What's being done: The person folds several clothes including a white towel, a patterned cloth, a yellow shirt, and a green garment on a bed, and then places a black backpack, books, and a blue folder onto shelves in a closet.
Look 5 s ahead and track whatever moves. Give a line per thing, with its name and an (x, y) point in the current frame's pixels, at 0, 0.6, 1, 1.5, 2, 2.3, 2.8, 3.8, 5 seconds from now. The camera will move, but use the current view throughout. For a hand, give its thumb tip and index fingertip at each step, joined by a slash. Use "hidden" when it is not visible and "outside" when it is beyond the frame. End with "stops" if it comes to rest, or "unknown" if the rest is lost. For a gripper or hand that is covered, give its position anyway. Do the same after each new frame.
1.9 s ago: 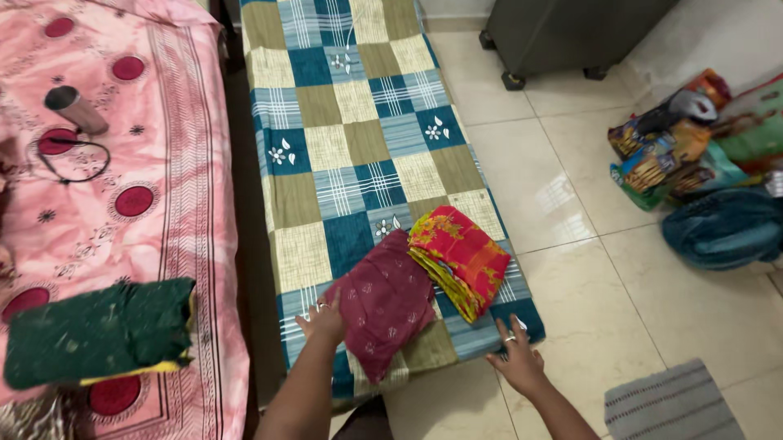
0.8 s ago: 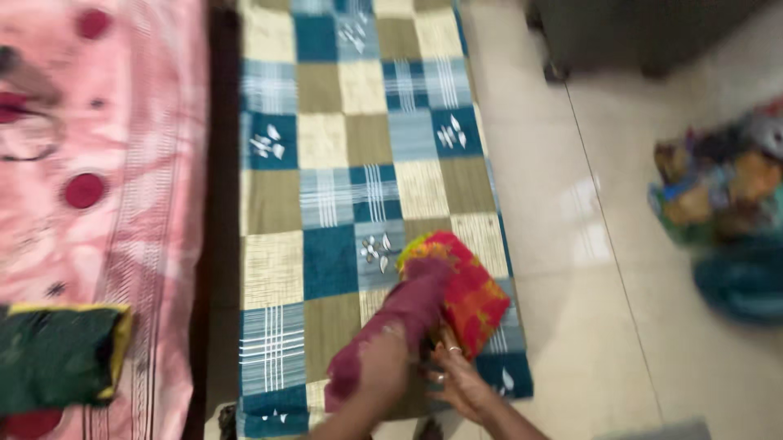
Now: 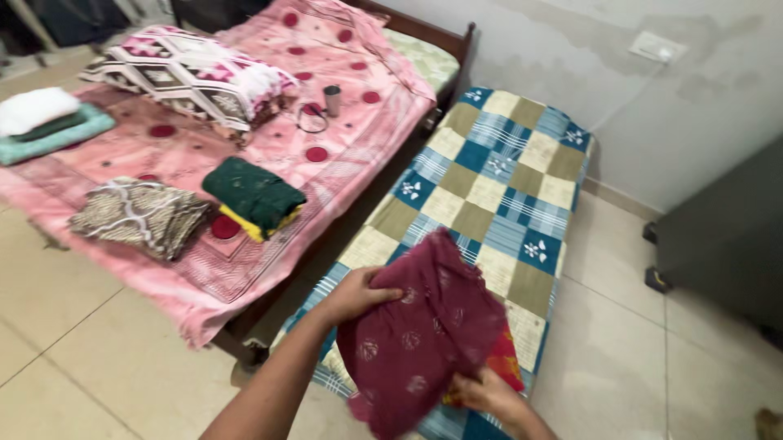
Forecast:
maroon patterned garment: (418, 332) (375, 388) (353, 382) (349, 414) outside outside (370, 333) (360, 343) (361, 247)
left hand: (401, 295)/(401, 278) (364, 330)/(356, 296) (291, 365)/(243, 323) (294, 434)/(314, 367) (306, 424)/(323, 367) (314, 419)/(324, 387) (277, 347)/(279, 320) (308, 333)/(347, 316) (293, 241)/(274, 213)
right hand: (461, 376)/(455, 362) (391, 336)/(405, 307) (384, 333)/(404, 307) (381, 313)/(373, 296) (367, 431)/(338, 342) outside/(348, 402) (377, 330)/(412, 283) (419, 304)/(378, 313) (413, 209)/(400, 240)

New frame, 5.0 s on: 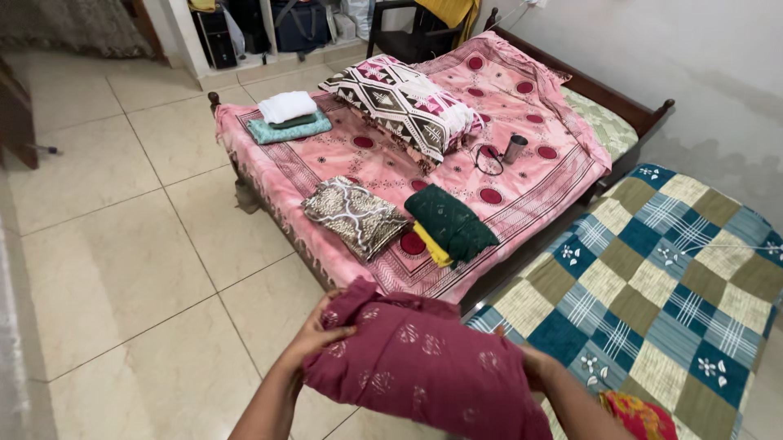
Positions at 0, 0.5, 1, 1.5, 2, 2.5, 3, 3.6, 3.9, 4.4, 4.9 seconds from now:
maroon patterned garment: (422, 364) (398, 216) (419, 148) (422, 163) (423, 160) (415, 158) (410, 168) (414, 165) (426, 153) (429, 149) (428, 167)
left hand: (355, 332)/(348, 291) (361, 241)/(359, 213) (403, 180)/(405, 157) (416, 193)/(408, 182) (407, 195)/(403, 193) (406, 210)/(409, 201) (406, 213)/(404, 214) (425, 209)/(429, 235) (424, 207)/(430, 193) (435, 200)/(439, 194) (444, 209)/(442, 206)
right hand: (494, 330)/(467, 354) (468, 243)/(449, 250) (466, 210)/(468, 210) (456, 230)/(475, 229) (405, 239)/(442, 228) (415, 235)/(442, 225) (409, 246)/(429, 229) (415, 230)/(438, 220) (435, 230)/(453, 221) (457, 250)/(485, 257) (444, 262)/(472, 274)

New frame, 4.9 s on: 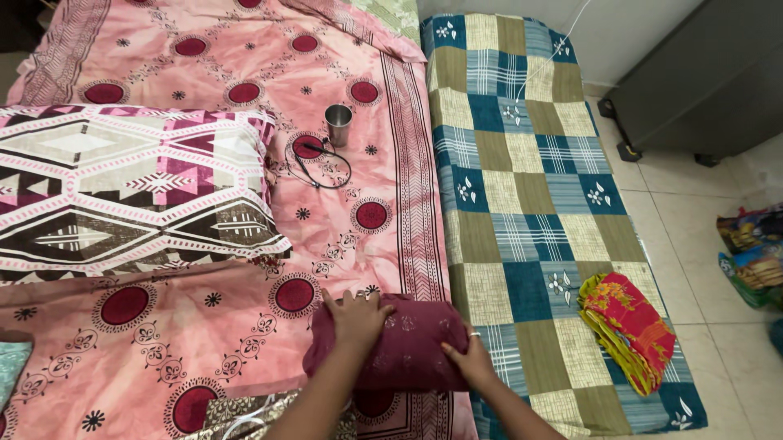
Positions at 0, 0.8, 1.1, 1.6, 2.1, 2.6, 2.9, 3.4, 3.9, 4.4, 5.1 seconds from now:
maroon patterned garment: (398, 343) (382, 347) (384, 365) (290, 411) (290, 411) hidden hidden hidden hidden hidden hidden
left hand: (393, 308)/(374, 297) (407, 341)/(402, 304) (407, 348)/(403, 312) (296, 384)/(286, 343) outside outside outside unknown
right hand: (440, 347)/(463, 321) (429, 385)/(432, 338) (434, 393)/(435, 346) (394, 371)/(376, 328) (268, 373)/(230, 338) outside outside outside outside outside outside

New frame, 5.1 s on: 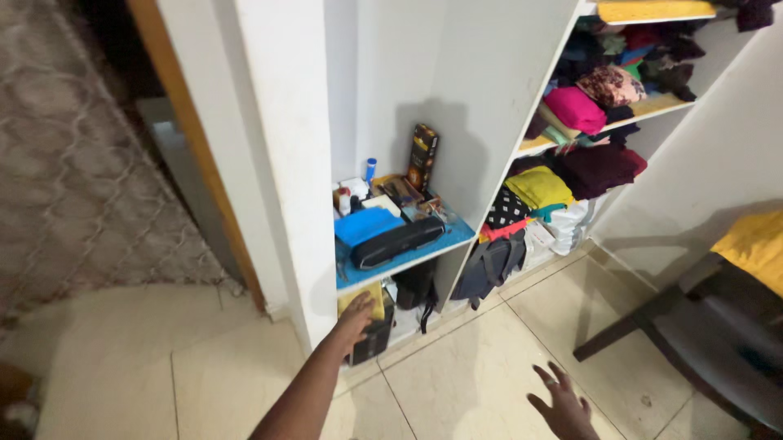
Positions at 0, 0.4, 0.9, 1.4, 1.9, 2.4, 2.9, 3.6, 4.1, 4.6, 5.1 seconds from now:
blue paper envelope: (367, 225) (367, 225) (374, 234) (447, 241) (459, 247) (465, 250) (452, 253) (432, 273) (365, 263) (338, 253) (346, 258)
left hand: (374, 302)/(369, 294) (359, 246)/(363, 251) (363, 247)/(357, 244) (430, 233)/(418, 230) (448, 244)/(451, 243) (457, 252)/(459, 252) (437, 253)/(431, 247) (413, 260)/(406, 261) (343, 252)/(334, 254) (324, 261)/(313, 256) (328, 261)/(320, 258)
right hand: (525, 402)/(534, 368) (506, 368)/(513, 344) (487, 300)/(484, 293) (474, 248)/(468, 234) (473, 249)/(477, 219) (473, 235)/(469, 240) (462, 237)/(449, 236) (449, 259)/(444, 267) (412, 246)/(411, 241) (353, 209)/(355, 197) (411, 174)/(410, 168)

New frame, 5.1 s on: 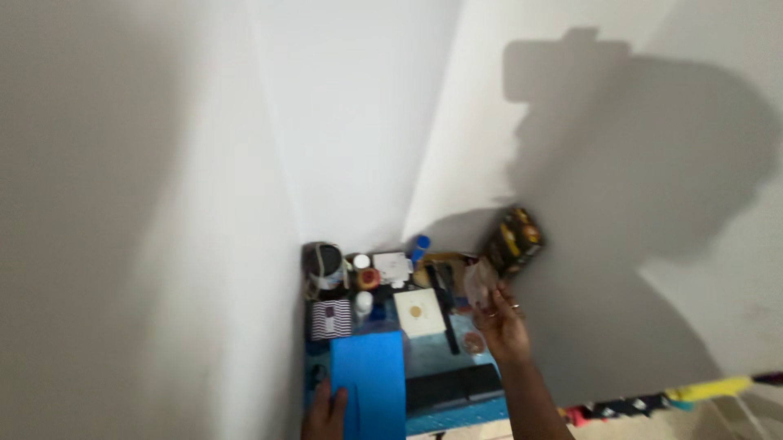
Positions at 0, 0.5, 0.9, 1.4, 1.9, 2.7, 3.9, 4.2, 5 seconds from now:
blue paper envelope: (369, 385) (389, 379) (381, 373) (361, 362) (368, 354) (355, 349) (352, 316) (349, 322) (355, 323)
left hand: (342, 387)/(336, 372) (367, 357)/(365, 350) (357, 353)/(354, 345) (334, 363)/(324, 356) (340, 355)/(329, 356) (326, 339)/(315, 339) (329, 347)/(325, 328) (327, 337)/(320, 323) (336, 322)/(329, 315)
right hand: (498, 295)/(498, 281) outside (455, 369)/(454, 354) (450, 308)/(452, 303) (438, 305)/(439, 301) (456, 300)/(458, 282) (477, 339)/(475, 335) (497, 338)/(499, 342) (507, 375)/(502, 367)

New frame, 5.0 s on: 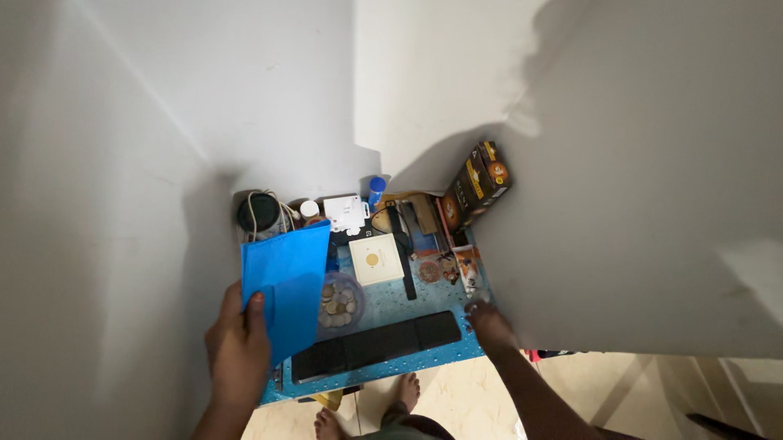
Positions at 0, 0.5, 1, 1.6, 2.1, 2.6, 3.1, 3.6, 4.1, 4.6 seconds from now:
blue paper envelope: (285, 293) (280, 301) (263, 274) (245, 289) outside (281, 427) (340, 314) (331, 295) (325, 292) (314, 284)
long black speaker: (377, 346) (377, 346) (377, 346) (373, 345) (315, 365) stops
bunch of keys: hidden hidden (263, 356) (263, 356) (246, 376) (243, 377) (300, 316) (351, 262) (345, 264) (272, 334)
left hand: (259, 296)/(255, 286) (252, 306)/(248, 295) (238, 318)/(240, 292) (235, 340)/(239, 308) outside/(243, 436) outside/(264, 424) (320, 323)/(316, 316) (324, 335)/(296, 336) (301, 317)/(293, 302) (296, 346)/(285, 333)
right hand: (471, 321)/(467, 314) (463, 304)/(460, 305) (406, 316)/(406, 291) (423, 346)/(406, 311) (295, 360)/(289, 358) (277, 360)/(282, 357) (379, 288)/(385, 286) (361, 269)/(367, 260) (359, 272)/(360, 255) (314, 315)/(300, 289)

